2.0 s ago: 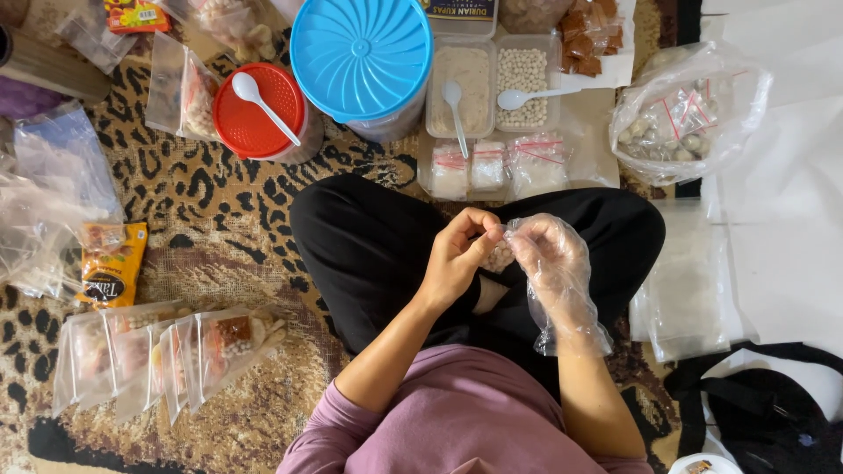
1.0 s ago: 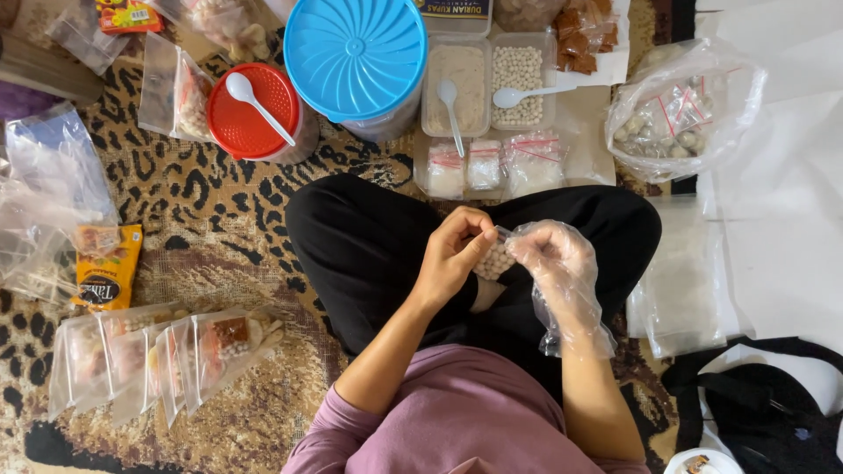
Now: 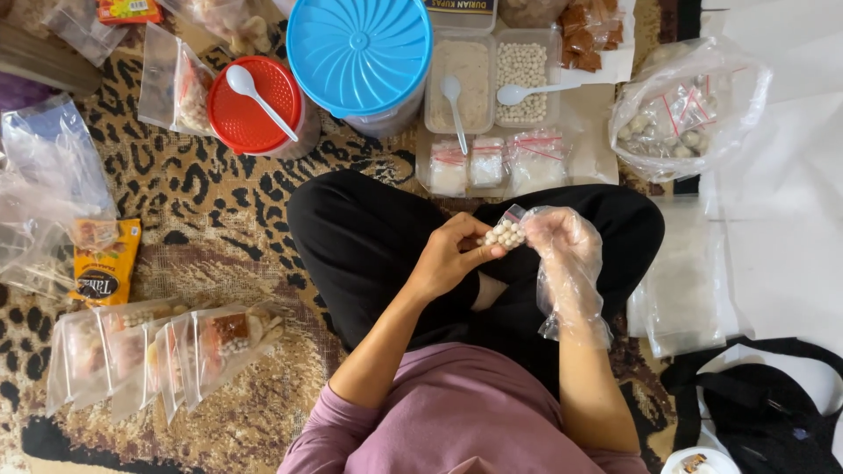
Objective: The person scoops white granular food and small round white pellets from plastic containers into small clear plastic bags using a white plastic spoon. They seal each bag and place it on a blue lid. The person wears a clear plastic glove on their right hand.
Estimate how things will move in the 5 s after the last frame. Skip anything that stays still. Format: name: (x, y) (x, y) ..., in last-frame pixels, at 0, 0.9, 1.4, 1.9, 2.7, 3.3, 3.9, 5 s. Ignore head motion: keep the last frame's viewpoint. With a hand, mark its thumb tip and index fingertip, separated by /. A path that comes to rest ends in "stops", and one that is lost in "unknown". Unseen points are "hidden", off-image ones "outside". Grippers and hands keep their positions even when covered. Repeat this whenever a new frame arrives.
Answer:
small zip bag of white pellets: (506, 232) (509, 235) (506, 234) (491, 259) (493, 240) (495, 227) (327, 67) (329, 67)
left hand: (505, 252)/(497, 235) (496, 235)/(502, 229) (515, 243)/(518, 230) (493, 239)/(489, 244) (497, 259)/(486, 251) (493, 250)/(483, 219) (327, 75)/(308, 67) (467, 184)/(468, 180)
right hand: (526, 219)/(529, 234) (522, 214)/(527, 227) (512, 221)/(521, 230) (493, 237)/(512, 244) (479, 236)/(490, 230) (468, 232)/(479, 216) (582, 161)/(584, 154) (490, 169)/(494, 144)

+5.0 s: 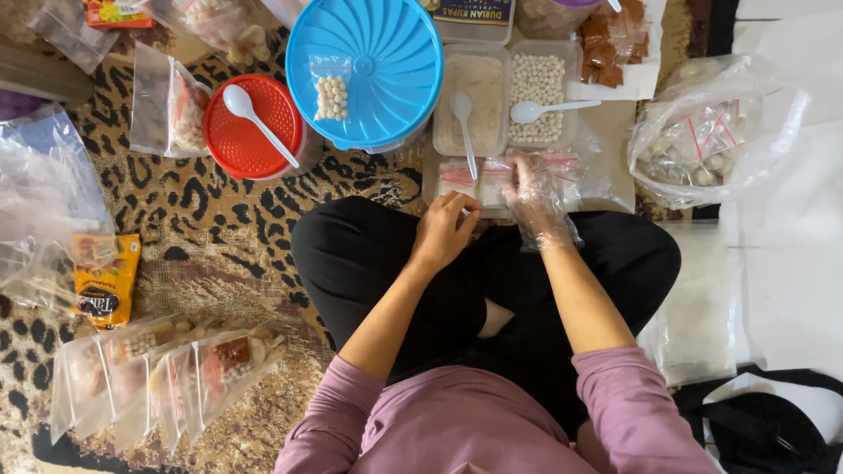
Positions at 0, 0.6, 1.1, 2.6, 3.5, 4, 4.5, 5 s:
small clear zip bag: hidden hidden hidden hidden hidden (499, 183) (501, 188) (513, 270)
left hand: (476, 215)/(477, 211) (476, 217)/(478, 213) (479, 208)/(475, 197) (484, 209)/(483, 177) (481, 213)/(489, 172) (487, 188)/(484, 182) (488, 186)/(488, 182) (494, 283)/(492, 250)
right hand: (499, 191)/(504, 165) (505, 183)/(517, 180) (507, 183)/(514, 181) (510, 186)/(511, 186) (509, 184)/(514, 185) (516, 176)/(520, 167) (523, 176)/(529, 170) (517, 253)/(516, 263)

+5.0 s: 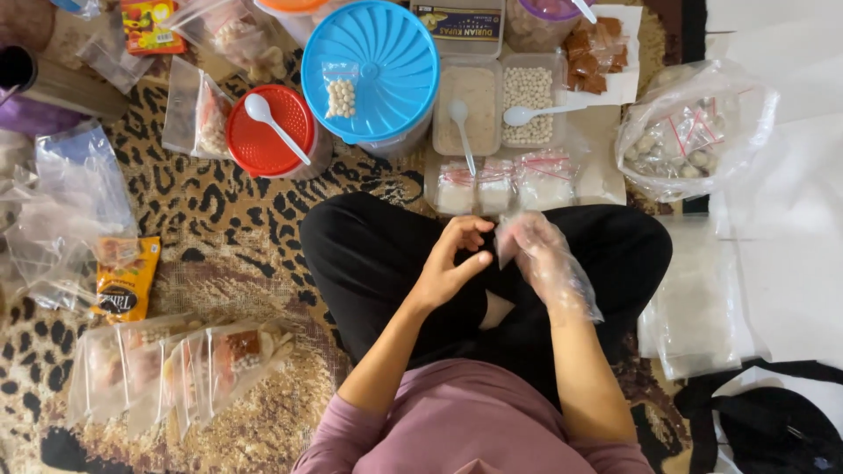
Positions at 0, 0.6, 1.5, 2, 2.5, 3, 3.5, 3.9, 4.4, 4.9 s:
small clear zip bag: (507, 242) (510, 286) (511, 296) (510, 294) (487, 257) (481, 246) (471, 255) (491, 274) (491, 273) (490, 257)
left hand: (490, 255)/(488, 226) (516, 321)/(524, 262) (498, 303)/(498, 304) (497, 299)/(499, 303) (502, 276)/(499, 275) (494, 273)/(491, 278) (498, 280)/(496, 284) (502, 288)/(499, 253) (502, 290)/(500, 253) (503, 280)/(502, 240)
right hand: (510, 226)/(510, 237) (519, 278)/(512, 271) (510, 293)/(517, 301) (506, 293)/(510, 300) (501, 271)/(500, 274) (496, 260)/(503, 271) (496, 264)/(493, 267) (497, 267)/(497, 266) (490, 269)/(489, 265) (493, 257)/(497, 254)

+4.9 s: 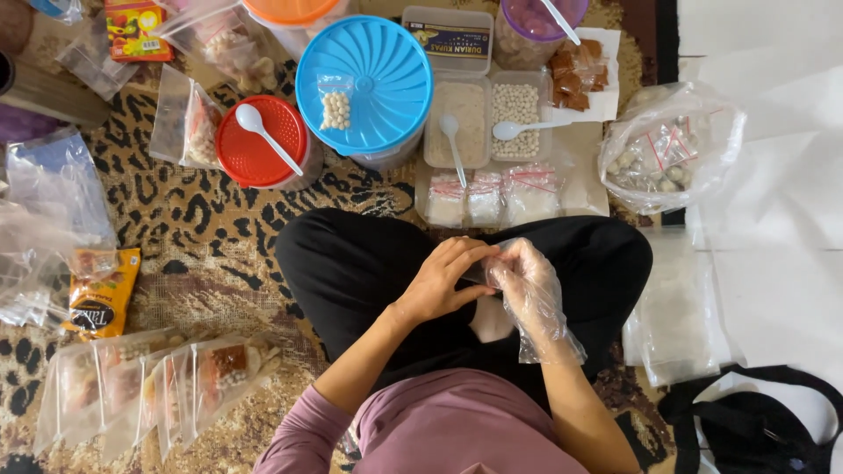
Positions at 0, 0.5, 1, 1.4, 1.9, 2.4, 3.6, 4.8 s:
small clear zip bag: (485, 269) (413, 173) (432, 174) (431, 173) (431, 175) (428, 172) (432, 168) (432, 164)
clear rectangular plastic lid: (458, 121) (458, 121) (458, 121) (458, 116) (391, 69) (381, 81) stops
white plastic spoon: (453, 145) (453, 145) (453, 145) (453, 145) (453, 145) (453, 145) (493, 141) (485, 130)
left hand: (498, 291)/(496, 252) (420, 180)/(412, 160) (434, 175)/(431, 165) (437, 174)/(434, 164) (435, 174)/(434, 166) (429, 162)/(431, 165) (447, 173)/(433, 147) (450, 170)/(430, 141)
right hand: (487, 268)/(490, 266) (473, 212)/(476, 204) (494, 170)/(489, 162) (486, 154)/(492, 148) (426, 130)/(426, 122) (471, 178)/(470, 156) (535, 136)/(519, 138) (512, 120)/(502, 126)

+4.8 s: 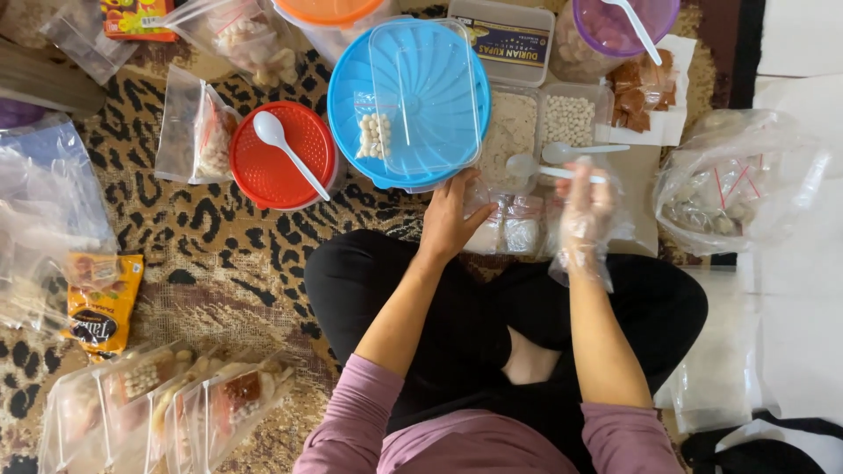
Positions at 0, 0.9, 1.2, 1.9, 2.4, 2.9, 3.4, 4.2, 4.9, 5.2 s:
white plastic spoon: (547, 171) (523, 190) (533, 182) (533, 173) (539, 186) (549, 171) (533, 176) (547, 175) (539, 176) (546, 181)
right hand: (580, 163)/(565, 165) (556, 179)/(543, 181) (572, 162)/(553, 171) (571, 172)/(556, 173) (593, 176)/(572, 175) (597, 158)/(579, 161) (572, 171)/(556, 173) (600, 168)/(576, 169) (590, 178)/(567, 176) (604, 173)/(582, 176)

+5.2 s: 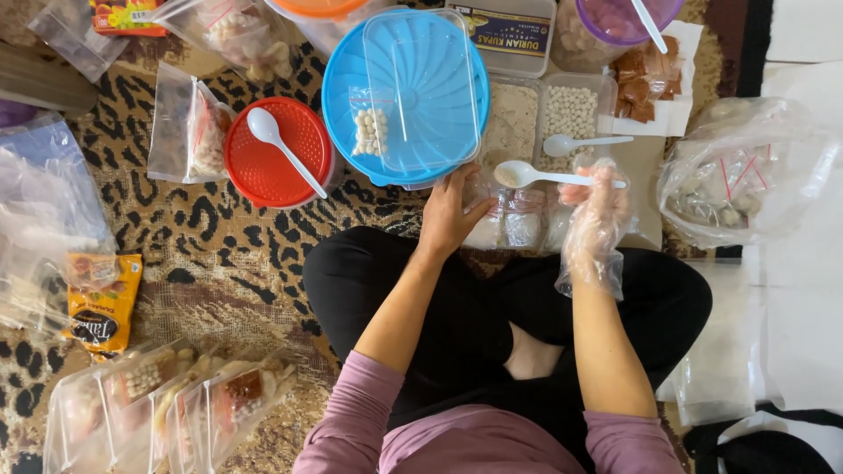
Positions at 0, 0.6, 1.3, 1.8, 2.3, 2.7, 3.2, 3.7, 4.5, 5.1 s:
small clear zip bag: (476, 190) (473, 192) (474, 191) (474, 189) (475, 189) (473, 188) (472, 190) (475, 189) (477, 185) (510, 150)
white plastic spoon: (548, 176) (552, 161) (532, 171) (545, 176) (517, 187) (546, 166) (529, 171) (544, 177) (554, 160) (506, 178)
left hand: (496, 203)/(476, 165) (494, 201)/(472, 165) (495, 201)/(473, 164) (496, 201)/(474, 165) (497, 201)/(474, 163) (493, 200)/(472, 163) (493, 201)/(472, 165) (494, 201)/(474, 165) (497, 201)/(477, 164) (533, 157)/(512, 125)
right hand: (608, 167)/(585, 170) (602, 153)/(581, 151) (571, 165)/(554, 167) (605, 166)/(581, 169) (542, 179)/(536, 186) (594, 168)/(574, 166) (567, 169)/(549, 168) (606, 169)/(581, 171) (606, 168)/(587, 159) (566, 164)/(565, 148)

